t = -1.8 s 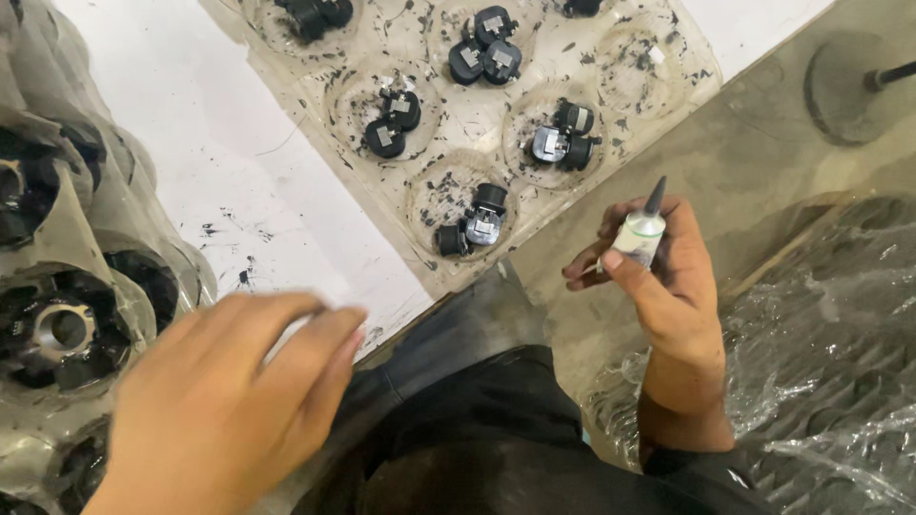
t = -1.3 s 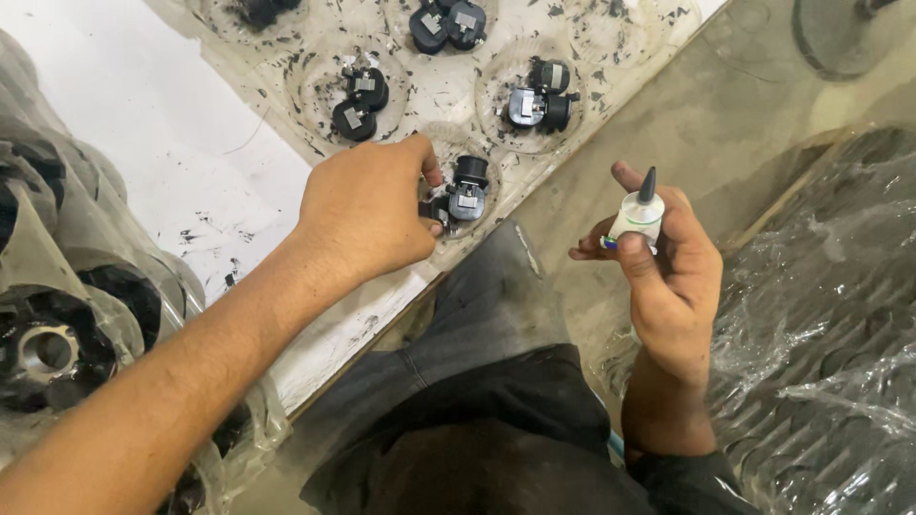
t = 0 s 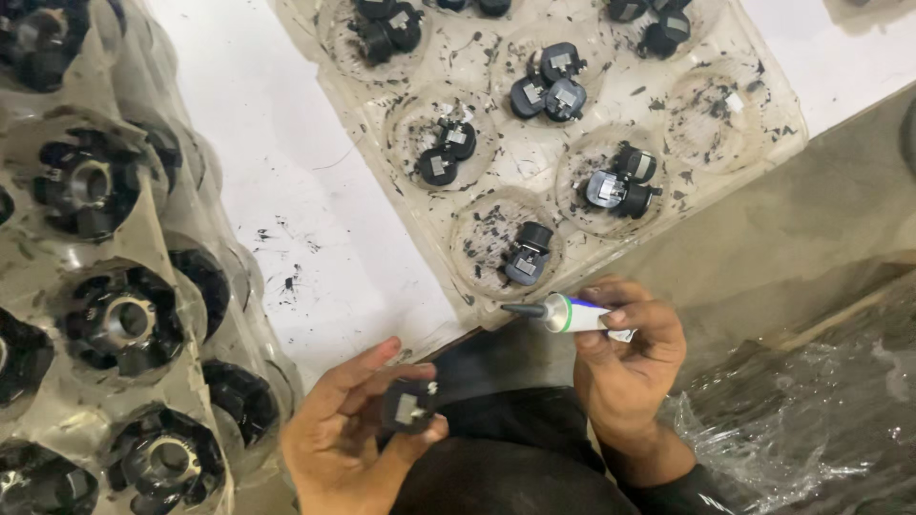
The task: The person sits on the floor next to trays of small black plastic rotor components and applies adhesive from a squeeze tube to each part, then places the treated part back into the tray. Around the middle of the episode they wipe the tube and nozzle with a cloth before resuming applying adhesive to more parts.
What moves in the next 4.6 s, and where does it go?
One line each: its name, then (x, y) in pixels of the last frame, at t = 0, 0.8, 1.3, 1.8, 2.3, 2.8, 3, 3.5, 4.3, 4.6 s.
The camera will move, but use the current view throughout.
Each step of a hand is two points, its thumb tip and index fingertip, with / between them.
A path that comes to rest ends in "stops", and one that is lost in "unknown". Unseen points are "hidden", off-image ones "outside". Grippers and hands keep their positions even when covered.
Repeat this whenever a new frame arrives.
adhesive squeeze tube: (575, 315) (546, 378) (546, 371) (557, 379) (551, 369) (547, 372) (549, 374) (551, 376) (557, 371) (559, 372)
small black rotor component: (409, 406) (432, 334) (431, 328) (439, 329) (440, 328) (446, 327) (444, 326) (449, 324) (473, 348) (471, 348)
left hand: (434, 421)/(396, 351) (442, 357)/(418, 303) (449, 348)/(422, 295) (458, 350)/(430, 295) (451, 351)/(431, 294) (459, 351)/(440, 294) (458, 351)/(438, 294) (467, 351)/(444, 291) (469, 378)/(474, 320) (464, 376)/(485, 323)
right hand: (582, 336)/(614, 327) (546, 392)/(607, 394) (542, 380)/(599, 384) (560, 392)/(620, 396) (554, 374)/(607, 391) (560, 381)/(575, 391) (562, 384)/(575, 393) (561, 388)/(574, 401) (559, 374)/(614, 394) (562, 371)/(613, 393)

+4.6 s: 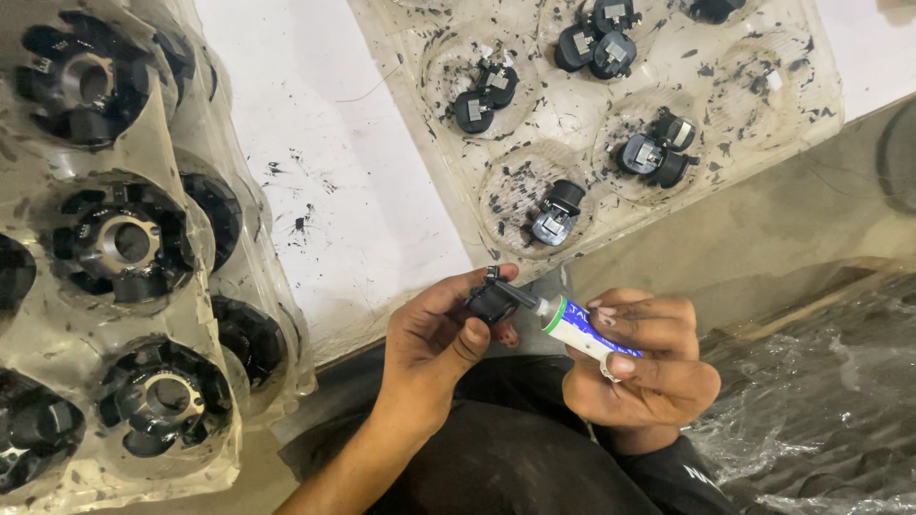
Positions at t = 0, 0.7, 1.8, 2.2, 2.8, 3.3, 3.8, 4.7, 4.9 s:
adhesive squeeze tube: (577, 329) (649, 318) (717, 306) (713, 305) (712, 302) (698, 315) (626, 322) (748, 312) (751, 311)
small black rotor component: (491, 300) (494, 250) (505, 181) stops
small black rotor component: (551, 225) (551, 225) (537, 230) (509, 226) hidden hidden (514, 235) stops
small black rotor component: (565, 196) (565, 196) (565, 196) (565, 196) (567, 207) (551, 234) (450, 276) (557, 210) (556, 208)
left hand: (484, 327)/(503, 278) (503, 274)/(486, 220) (553, 240)/(518, 219) (526, 241)/(497, 199) (549, 209)/(569, 189) (546, 220)/(554, 195) (473, 305)/(451, 237) (562, 229)/(565, 173) (522, 192)/(527, 128)
right hand: (578, 330)/(633, 351) (651, 330)/(721, 341) (731, 320)/(780, 329) (727, 318)/(774, 326) (724, 316)/(774, 323) (711, 330)/(758, 328) (636, 338)/(682, 332) (763, 331)/(813, 327) (766, 329)/(803, 324)

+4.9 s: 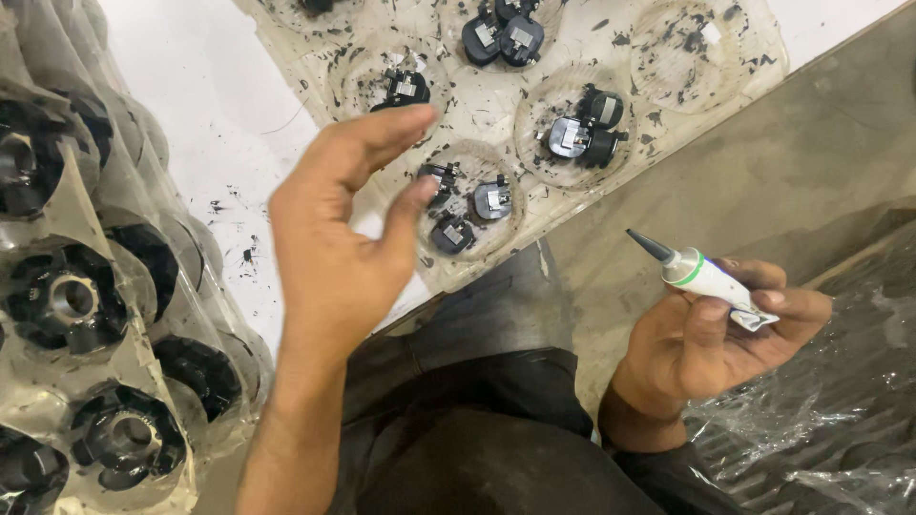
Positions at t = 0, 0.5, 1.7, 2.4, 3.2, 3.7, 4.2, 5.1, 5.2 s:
adhesive squeeze tube: (704, 279) (677, 268) (676, 257) (664, 250) (671, 250) (658, 252) (666, 260) (509, 281) (488, 303)
small black rotor component: (389, 121) (389, 121) (312, 15) (391, 71) (351, 65) stops
left hand: (430, 192)/(415, 129) (392, 152)/(356, 117) (338, 41)/(294, 3) (402, 80)/(367, 30) (358, 114)/(302, 68) (368, 168)/(354, 168) (313, 346)/(305, 329) outside outside
right hand: (716, 297)/(763, 286) (694, 284)/(737, 271) (686, 278)/(736, 260) (675, 264)/(716, 258) (680, 266)/(718, 259) (665, 271)/(706, 261) (674, 284)/(724, 270) (528, 303)/(544, 278) (497, 325)/(526, 285)

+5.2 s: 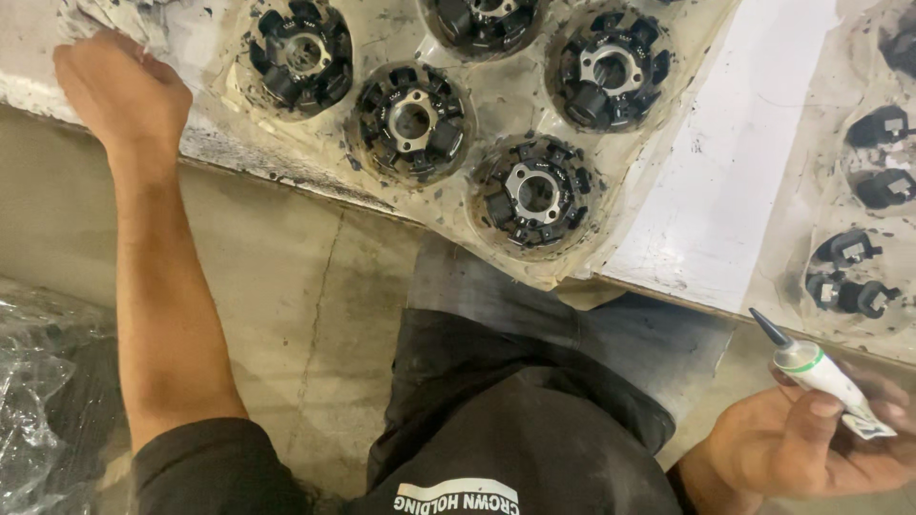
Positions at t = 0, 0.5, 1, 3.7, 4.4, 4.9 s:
adhesive squeeze tube: (822, 376) (814, 381) (864, 458) (888, 465) (899, 480) (837, 436)
small black rotor component: outside outside outside outside outside (671, 344)
left hand: (140, 71)/(140, 61) (133, 59)/(121, 62) unknown
right hand: (833, 400)/(882, 395) (825, 402)/(870, 412) (878, 480)/(914, 501) (898, 481)/(909, 504) (903, 493)/outside (842, 454)/(888, 473)

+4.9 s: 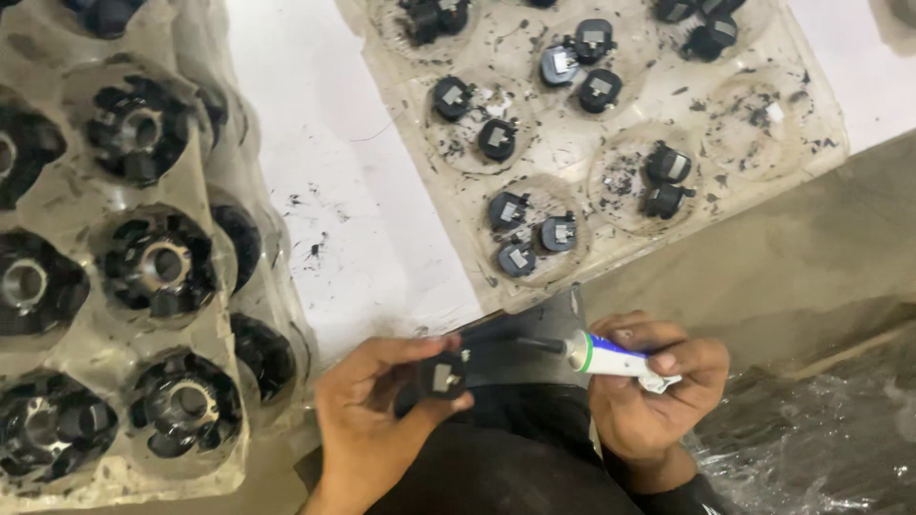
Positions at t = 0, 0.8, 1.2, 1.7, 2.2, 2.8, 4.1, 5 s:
adhesive squeeze tube: (607, 359) (574, 384) (556, 387) (551, 374) (555, 379) (560, 380) (614, 375) (769, 361)
small black rotor component: (442, 375) (444, 337) (425, 331) (428, 334) (433, 335) (440, 329) (460, 360) (617, 165)
left hand: (454, 402)/(432, 352) (459, 351)/(443, 303) (444, 348)/(423, 295) (449, 357)/(431, 297) (457, 359)/(436, 300) (470, 357)/(452, 292) (470, 383)/(467, 323) (578, 164)/(584, 159)
right hand: (613, 378)/(663, 362) (580, 402)/(642, 392) (551, 395)/(621, 400) (552, 373)/(602, 392) (557, 383)/(599, 398) (565, 381)/(614, 398) (616, 399)/(682, 399) (780, 373)/(823, 383)

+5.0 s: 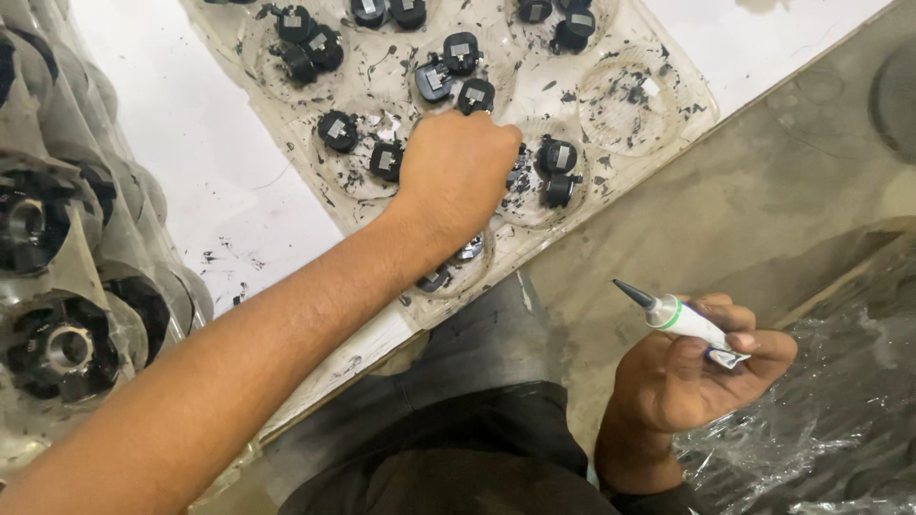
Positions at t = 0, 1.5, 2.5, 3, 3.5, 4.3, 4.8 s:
adhesive squeeze tube: (687, 323) (533, 356) (461, 409) (476, 405) (475, 406) (484, 393) (533, 383)
small black rotor component: (560, 190) (350, 393) (343, 390) (350, 385) (370, 374) (385, 387) (375, 411)
left hand: (486, 166)/(490, 160) (372, 430)/(331, 402) (364, 404)/(331, 357) (378, 401)/(343, 349) (397, 396)/(367, 338) (381, 416)/(392, 356) (389, 432)/(377, 373)
right hand: (695, 333)/(739, 334) (534, 374)/(579, 353) (460, 410)/(505, 418) (487, 404)/(516, 415) (485, 402)/(509, 417) (485, 387)/(526, 405) (524, 393)/(595, 385)

